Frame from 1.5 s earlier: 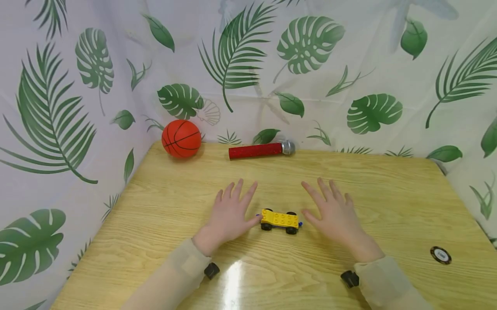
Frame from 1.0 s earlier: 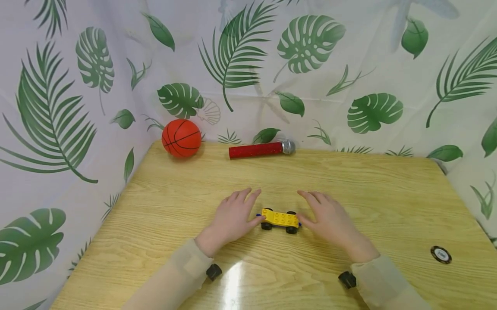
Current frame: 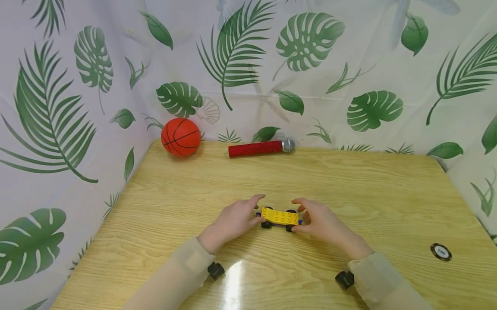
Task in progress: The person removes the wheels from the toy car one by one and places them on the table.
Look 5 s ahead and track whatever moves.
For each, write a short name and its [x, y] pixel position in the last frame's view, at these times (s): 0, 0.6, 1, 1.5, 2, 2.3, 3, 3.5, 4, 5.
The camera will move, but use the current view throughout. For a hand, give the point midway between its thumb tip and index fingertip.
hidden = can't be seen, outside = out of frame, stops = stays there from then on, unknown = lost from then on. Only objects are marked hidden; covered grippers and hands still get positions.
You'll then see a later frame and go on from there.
yellow and blue toy car: [280, 217] [280, 217] [281, 214] [282, 208] [283, 204] [282, 202] [285, 197] [283, 194] [281, 193] [277, 194]
black toy wheel: [267, 207] [267, 207] [268, 205] [270, 197] [270, 193] [270, 189] [272, 183] [272, 181] [272, 177] [274, 176]
black toy wheel: [291, 210] [291, 211] [292, 208] [295, 203] [296, 197] [296, 196] [298, 191] [297, 190] [296, 191] [293, 198]
left hand: [271, 203] [271, 204] [272, 203] [272, 197] [271, 195] [271, 191] [272, 187] [273, 184] [274, 179] [272, 178]
right hand: [295, 210] [296, 214] [296, 212] [298, 206] [299, 201] [299, 200] [301, 197] [300, 196] [299, 196] [294, 198]

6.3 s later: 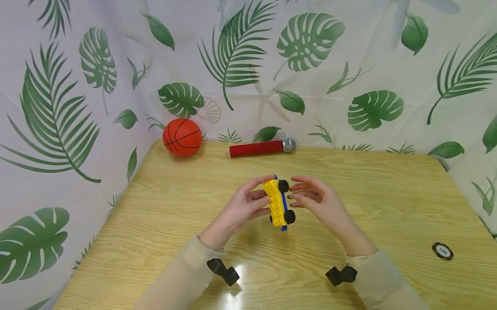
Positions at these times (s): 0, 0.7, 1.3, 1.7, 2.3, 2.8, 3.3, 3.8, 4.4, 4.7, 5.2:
yellow and blue toy car: [278, 203] [279, 206] [279, 207] [278, 209] [276, 207] [277, 208] [277, 210] stops
black toy wheel: [283, 186] [287, 191] [284, 192] [282, 194] [280, 194] [282, 194] [283, 196] [284, 198] stops
black toy wheel: [290, 217] [289, 222] [286, 224] [280, 225] [279, 224] [281, 226] [281, 226] stops
left hand: [277, 185] [280, 188] [279, 187] [283, 189] [282, 189] [283, 191] [284, 192] stops
right hand: [296, 184] [294, 186] [291, 187] [288, 188] [287, 189] [287, 192] [289, 194] [289, 195] [289, 197] stops

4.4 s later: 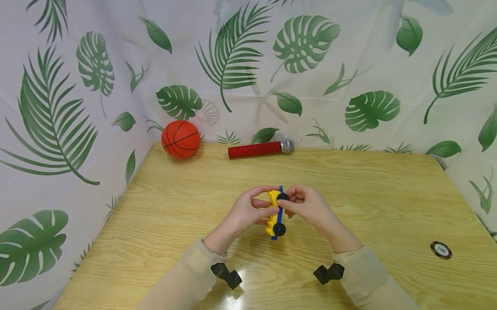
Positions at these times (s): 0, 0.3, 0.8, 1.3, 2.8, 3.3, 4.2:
yellow and blue toy car: [276, 214] [276, 213] [276, 214] [275, 213] [270, 209] [268, 207] [265, 203]
black toy wheel: [283, 199] [282, 199] [284, 200] [284, 196] [296, 191] [299, 189] [304, 188]
black toy wheel: [280, 230] [279, 230] [280, 230] [282, 228] [276, 224] [274, 222] [272, 218]
left hand: [284, 194] [284, 194] [284, 195] [282, 194] [277, 190] [275, 189] [271, 189]
right hand: [287, 197] [286, 199] [287, 200] [288, 197] [298, 184] [301, 183] [307, 184]

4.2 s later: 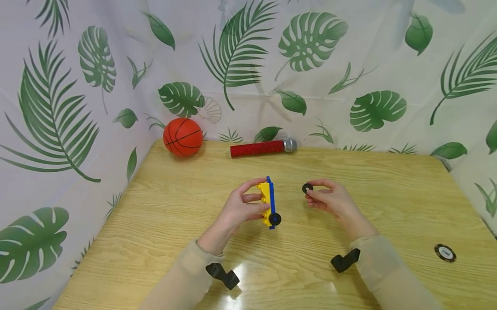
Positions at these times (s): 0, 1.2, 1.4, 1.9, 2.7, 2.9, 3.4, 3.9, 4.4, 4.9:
yellow and blue toy car: [268, 203] [267, 202] [266, 202] [267, 202] [267, 198] [267, 196] [268, 195] [267, 192] stops
black toy wheel: [275, 219] [275, 218] [274, 217] [275, 218] [274, 213] [274, 210] [276, 209] [278, 203] stops
left hand: [274, 189] [273, 187] [273, 188] [273, 188] [271, 186] [271, 185] [272, 182] [271, 179] stops
right hand: [310, 184] [308, 191] [308, 191] [309, 192] [309, 185] [307, 183] [301, 183] [294, 186] [287, 191] [285, 194]

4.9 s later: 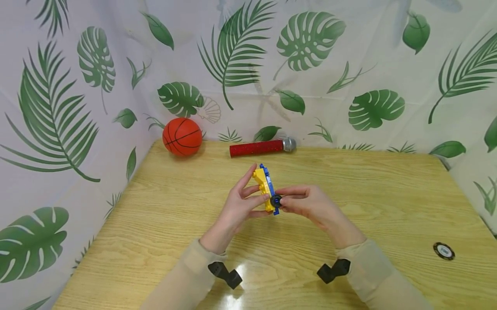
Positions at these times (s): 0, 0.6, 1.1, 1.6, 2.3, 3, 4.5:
black toy wheel: [276, 201] [276, 203] [278, 204] [278, 205] [278, 205] [279, 203] [296, 189]
right hand: [283, 193] [281, 196] [282, 198] [283, 199] [284, 201] [283, 200] [298, 186]

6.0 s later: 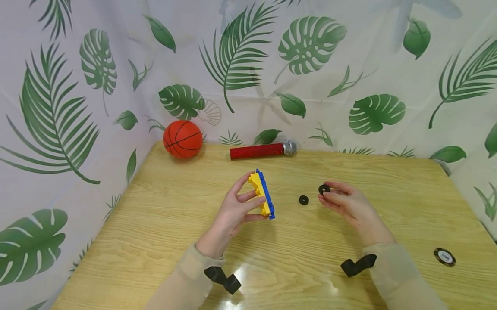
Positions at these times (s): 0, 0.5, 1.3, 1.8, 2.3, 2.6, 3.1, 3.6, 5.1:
black toy wheel: [325, 189] [324, 192] [323, 200] [323, 201] [325, 201] [324, 202] [324, 202] hidden hidden
right hand: [326, 185] [326, 187] [325, 194] [326, 195] [328, 195] [329, 192] [325, 184] [318, 181] [307, 181]

